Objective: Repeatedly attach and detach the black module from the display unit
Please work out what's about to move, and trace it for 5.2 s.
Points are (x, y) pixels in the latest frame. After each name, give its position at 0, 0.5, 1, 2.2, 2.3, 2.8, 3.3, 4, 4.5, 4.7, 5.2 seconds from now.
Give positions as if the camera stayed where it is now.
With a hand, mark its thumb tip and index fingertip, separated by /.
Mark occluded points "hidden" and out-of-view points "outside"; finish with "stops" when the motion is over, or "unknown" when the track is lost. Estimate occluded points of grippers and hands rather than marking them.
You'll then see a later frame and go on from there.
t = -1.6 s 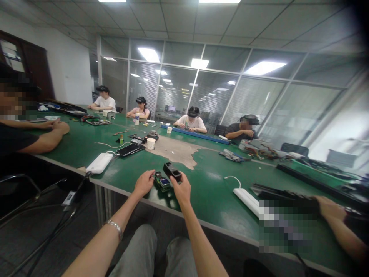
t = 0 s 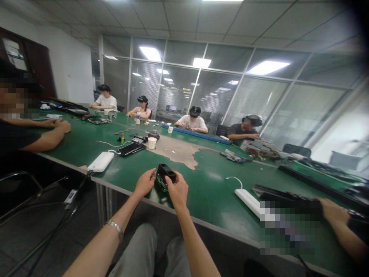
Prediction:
black plastic module casing: (167, 174) (163, 182) (164, 183) (175, 181) (176, 181) (171, 173) (163, 177) (162, 182) (179, 171) (178, 177) (177, 180)
right hand: (169, 177)/(173, 172) (163, 186)/(172, 177) (163, 187)/(170, 181) (175, 185)/(187, 179) (175, 186)/(186, 178) (171, 178)/(175, 173) (163, 181)/(170, 173) (162, 186)/(167, 180) (179, 178)/(185, 171) (179, 182)/(184, 176) (177, 186)/(186, 178)

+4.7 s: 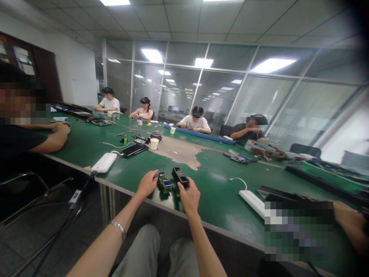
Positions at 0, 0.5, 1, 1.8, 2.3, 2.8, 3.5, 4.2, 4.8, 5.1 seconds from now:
black plastic module casing: (180, 178) (179, 181) (171, 174) (165, 184) (175, 169) (177, 181) (173, 173) (163, 183) (166, 182) (168, 173)
left hand: (156, 178)/(159, 171) (156, 178)/(159, 171) (156, 178)/(159, 170) (156, 178)/(160, 171) (155, 179)/(158, 171) (155, 179)/(159, 172) (153, 178)/(157, 170) (153, 178)/(157, 168) (156, 178)/(161, 168) (155, 175)/(156, 164)
right hand: (182, 183)/(187, 177) (179, 187)/(189, 179) (173, 179)/(177, 175) (164, 188)/(171, 181) (175, 176)/(183, 171) (178, 184)/(186, 178) (175, 178)/(180, 175) (162, 186)/(173, 177) (166, 185)/(171, 180) (169, 178)/(174, 172)

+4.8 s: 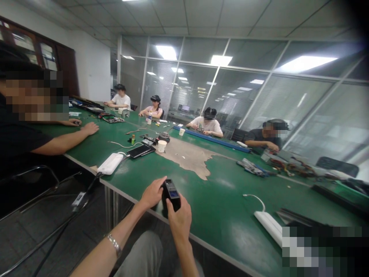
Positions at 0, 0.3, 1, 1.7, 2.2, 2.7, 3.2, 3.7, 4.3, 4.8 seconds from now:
black plastic module casing: (171, 195) (175, 186) (184, 190) (185, 187) (175, 184) (173, 186) (172, 192) (172, 187) (189, 183) (187, 190)
right hand: (171, 199)/(177, 193) (176, 192)/(181, 186) (186, 196)/(193, 190) (188, 194)/(193, 190) (177, 190)/(184, 184) (174, 194)/(182, 187) (172, 199)/(181, 188) (171, 193)/(179, 185) (191, 191)/(197, 184) (187, 196)/(194, 189)

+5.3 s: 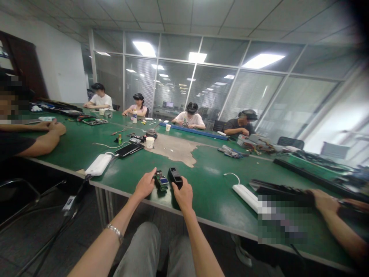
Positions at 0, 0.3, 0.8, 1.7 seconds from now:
black plastic module casing: (175, 178) (175, 175) (168, 177) (163, 185)
right hand: (175, 183)/(181, 177) (176, 181)/(181, 176) (168, 182)/(173, 175) (163, 190)/(173, 180)

